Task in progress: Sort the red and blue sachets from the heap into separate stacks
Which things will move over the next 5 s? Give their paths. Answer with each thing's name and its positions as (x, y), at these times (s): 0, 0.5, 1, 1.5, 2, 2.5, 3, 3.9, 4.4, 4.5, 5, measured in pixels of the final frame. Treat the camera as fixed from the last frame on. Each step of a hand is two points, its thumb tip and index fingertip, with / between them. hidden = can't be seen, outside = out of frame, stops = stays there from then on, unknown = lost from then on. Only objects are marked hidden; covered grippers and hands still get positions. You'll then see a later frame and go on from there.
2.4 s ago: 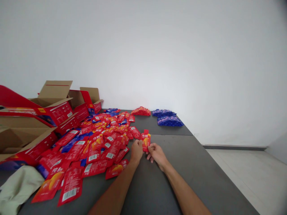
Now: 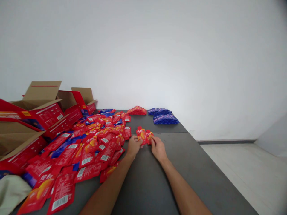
red sachet: (150, 137) (158, 133) stops
red sachet: (142, 136) (147, 136) (147, 135) (148, 132) (152, 132) (151, 136) (154, 136) stops
red sachet: (127, 133) (127, 133) (127, 133) (127, 133) (127, 133) (129, 132) (132, 136) (143, 141) (146, 133) stops
left hand: (143, 139)/(141, 137) (145, 140)/(146, 137) (148, 140)/(149, 138) (151, 136)/(151, 132) (156, 134)/(155, 129) (133, 138)/(132, 135) (134, 142)/(136, 142) (139, 130)/(141, 131) (142, 136)/(142, 131) (143, 136)/(145, 133) (151, 141)/(150, 136)
right hand: (153, 141)/(150, 138) (152, 143)/(149, 138) (152, 146)/(149, 138) (152, 144)/(149, 138) (157, 143)/(154, 137) (153, 142)/(151, 136) (149, 145)/(144, 140) (147, 142)/(145, 143) (154, 140)/(152, 134) (155, 142)/(154, 135) (156, 142)/(153, 137)

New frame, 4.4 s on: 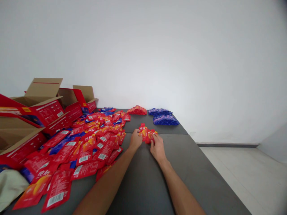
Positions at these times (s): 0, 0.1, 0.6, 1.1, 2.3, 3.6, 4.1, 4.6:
red sachet: hidden hidden hidden hidden hidden (134, 147) (134, 139) (145, 135)
left hand: (140, 136)/(141, 132) (141, 137)/(143, 134) (149, 142)/(149, 137) (151, 143)/(152, 138) (122, 144)/(121, 139) (130, 143)/(127, 142) unknown
right hand: (152, 141)/(151, 135) (153, 143)/(152, 136) (154, 143)/(152, 138) (156, 146)/(154, 136) (144, 147)/(141, 142) (138, 151)/(137, 141) (139, 148)/(138, 143) (148, 145)/(149, 136)

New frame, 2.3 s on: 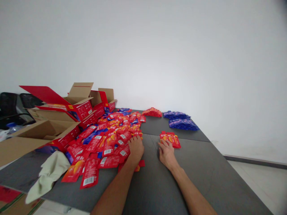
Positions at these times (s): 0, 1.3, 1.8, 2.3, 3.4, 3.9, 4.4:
red sachet: hidden (151, 148) (151, 140) (162, 138) (161, 137) hidden hidden
red sachet: hidden hidden hidden (156, 144) (156, 146) (156, 138) (157, 138)
left hand: (139, 143)/(139, 138) (147, 143)/(144, 142) unknown
right hand: (161, 149)/(158, 144) (155, 152)/(154, 142) (157, 149)/(155, 144) (165, 148)/(166, 139) (156, 146)/(159, 138) (165, 142)/(165, 137) (166, 147)/(168, 140)

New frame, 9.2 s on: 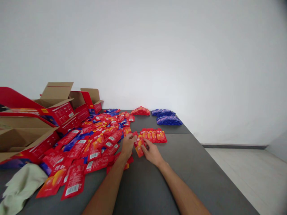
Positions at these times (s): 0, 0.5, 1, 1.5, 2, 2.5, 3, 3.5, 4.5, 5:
red sachet: (139, 146) (139, 144) (145, 137) (152, 133) (156, 134) (156, 134) (154, 134) (154, 134) hidden hidden
red sachet: (127, 131) (127, 131) (127, 131) (127, 131) (127, 131) (127, 131) (127, 131) (129, 136) (138, 133) (144, 138)
left hand: (136, 136)/(136, 137) (136, 134)/(136, 136) (147, 144)/(143, 140) (153, 136)/(149, 131) (155, 138)/(155, 134) (154, 138)/(154, 138) (141, 136)/(139, 134) (136, 140)/(133, 138) (131, 136)/(135, 135) (139, 135)/(140, 134)
right hand: (143, 146)/(143, 139) (143, 146)/(144, 149) (149, 140)/(149, 144) (161, 139)/(161, 133) (158, 144)/(160, 135) (158, 144)/(159, 135) (154, 144)/(153, 135) (149, 146)/(148, 138) (147, 142)/(147, 136) (150, 142)/(147, 137)

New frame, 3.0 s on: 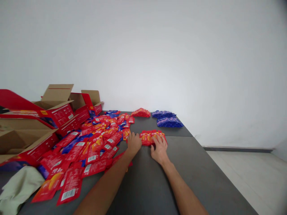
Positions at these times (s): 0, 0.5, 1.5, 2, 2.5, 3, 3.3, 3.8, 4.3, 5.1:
red sachet: (126, 134) (129, 138) (138, 136) (144, 141) (148, 135) (152, 137) (152, 137) (152, 137) (152, 137) hidden
red sachet: (118, 159) (118, 159) (118, 159) (118, 159) (118, 159) (118, 159) (118, 159) (118, 159) (118, 162) (131, 151)
left hand: (141, 139)/(139, 136) (135, 143)/(133, 140) (131, 138)/(134, 138) (138, 138)/(139, 136) (144, 139)/(146, 133) (149, 139)/(151, 139) (149, 142)/(150, 138) (147, 144)/(148, 139) (133, 159)/(132, 151) (142, 148)/(143, 149)
right hand: (153, 147)/(153, 137) (149, 149)/(147, 140) (147, 144)/(147, 138) (150, 144)/(146, 139) (154, 143)/(156, 135) (158, 144)/(157, 138) (157, 145)/(157, 137) (155, 145)/(156, 136) (144, 152)/(142, 144) (143, 155)/(140, 149)

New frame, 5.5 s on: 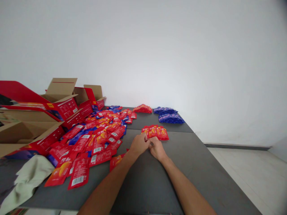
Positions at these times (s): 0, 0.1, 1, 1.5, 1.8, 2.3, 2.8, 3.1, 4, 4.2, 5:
red sachet: (141, 138) (143, 137) (145, 137) (143, 140) (142, 140) (142, 141) (147, 134) (148, 130) (152, 132) (150, 132) (147, 133)
left hand: (147, 139)/(147, 140) (145, 134)/(144, 135) (140, 131)/(142, 133) (140, 132)/(140, 133) (138, 131)/(139, 132) (138, 131)/(138, 132) (146, 139)/(142, 134) (144, 133)/(145, 129) (146, 134)/(148, 134) (144, 136)/(146, 135) (128, 161)/(130, 154)
right hand: (148, 144)/(146, 143) (149, 141)/(149, 143) (151, 140)/(154, 144) (148, 141)/(151, 146) (148, 142)/(149, 147) (148, 142)/(148, 148) (152, 137)/(150, 142) (158, 136)/(157, 133) (157, 138)/(159, 132) (157, 138)/(158, 131) (148, 144)/(147, 139)

